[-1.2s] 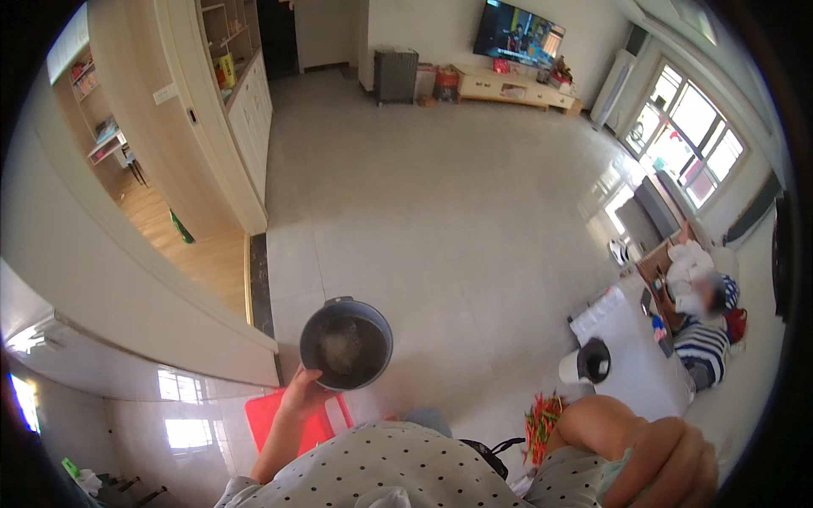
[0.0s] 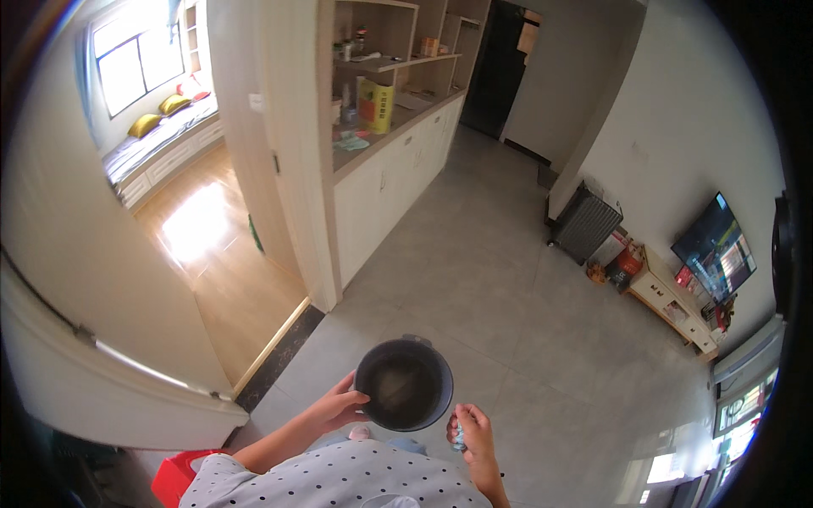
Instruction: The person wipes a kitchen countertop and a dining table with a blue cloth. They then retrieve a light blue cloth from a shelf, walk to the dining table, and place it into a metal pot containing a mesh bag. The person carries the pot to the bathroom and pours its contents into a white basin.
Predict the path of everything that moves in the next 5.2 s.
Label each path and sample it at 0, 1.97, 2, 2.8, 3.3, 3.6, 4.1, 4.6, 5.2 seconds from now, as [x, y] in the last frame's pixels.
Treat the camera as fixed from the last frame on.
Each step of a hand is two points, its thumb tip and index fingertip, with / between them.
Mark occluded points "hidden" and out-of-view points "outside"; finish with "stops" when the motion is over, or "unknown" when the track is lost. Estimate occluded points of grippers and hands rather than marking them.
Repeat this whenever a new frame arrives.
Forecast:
dark grey round pot: [404, 384] [510, 122] [509, 121] [502, 98] [490, 91] [488, 84] [488, 76] [482, 73] [483, 67]
small light blue cloth: [457, 437] [524, 133] [523, 132] [516, 105] [516, 92] [521, 85] [521, 76] [521, 68] [489, 64]
wet whitish mesh bag: [395, 386] [509, 122] [509, 121] [503, 98] [490, 92] [487, 84] [484, 78] [481, 73] [482, 67]
left hand: [366, 399]/[372, 370] [428, 196]/[423, 201] [429, 194]/[424, 199] [498, 95]/[496, 98] [489, 90]/[485, 92] [485, 82]/[482, 84] [488, 73]/[484, 76] [480, 71]/[476, 73] [479, 66]/[476, 68]
right hand: [459, 408]/[454, 411] [521, 126]/[519, 130] [520, 125]/[518, 129] [512, 98]/[510, 104] [515, 91]/[514, 91] [521, 82]/[520, 83] [526, 78]/[529, 77] [523, 66]/[523, 66] [487, 63]/[487, 63]

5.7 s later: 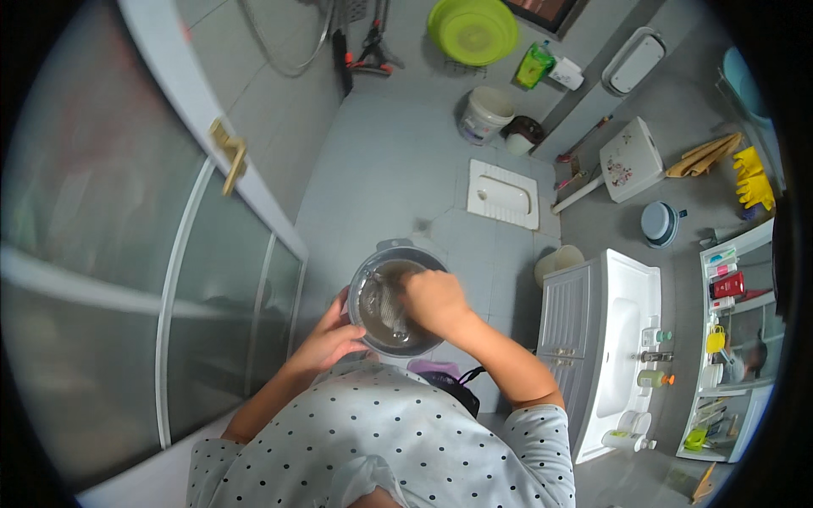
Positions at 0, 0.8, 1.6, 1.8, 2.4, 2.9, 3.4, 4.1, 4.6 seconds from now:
dark grey round pot: [399, 300] [483, 143] [508, 96] [510, 88] [519, 80] [513, 81] [513, 76] [541, 86] [541, 124]
small light blue cloth: hidden hidden [537, 68] [536, 62] [544, 63] [563, 80] [560, 88] [553, 100] [549, 138]
wet whitish mesh bag: [391, 305] [506, 110] [521, 61] [522, 55] [530, 57] [552, 75] hidden hidden hidden
left hand: [362, 330]/[357, 286] [461, 142]/[458, 135] [492, 91]/[488, 89] [495, 81]/[490, 83] [509, 74]/[502, 75] [505, 74]/[499, 75] [506, 68]/[498, 71] [528, 74]/[529, 81] [516, 101]/[514, 101]
right hand: [413, 296]/[414, 291] [521, 114]/[522, 113] [531, 64]/[532, 65] [532, 59]/[532, 59] [537, 60]/[537, 60] [558, 78]/[559, 78] [537, 90]/[535, 94] [553, 91]/[548, 99] [550, 130]/[545, 136]

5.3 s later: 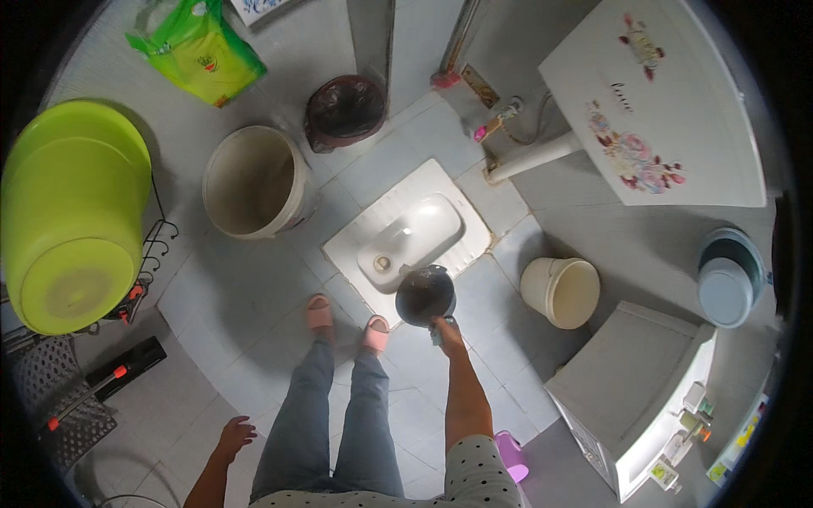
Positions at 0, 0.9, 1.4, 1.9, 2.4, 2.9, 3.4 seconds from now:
dark grey round pot: [426, 296] [427, 264] [433, 273] [552, 400] outside [624, 507] [654, 459]
small light blue cloth: [436, 335] [442, 305] [445, 288] [543, 472] outside outside [632, 478]
left hand: [250, 426]/[248, 417] [253, 432]/[252, 426] [249, 429]/[250, 418] [218, 368]/[219, 363] [491, 396]/[496, 377] [618, 474]/[616, 466] [686, 435]/[683, 429]
right hand: [433, 316]/[433, 316] [406, 281]/[437, 280] [424, 287]/[449, 286] [558, 452]/[557, 438] outside outside [646, 471]/[642, 468]

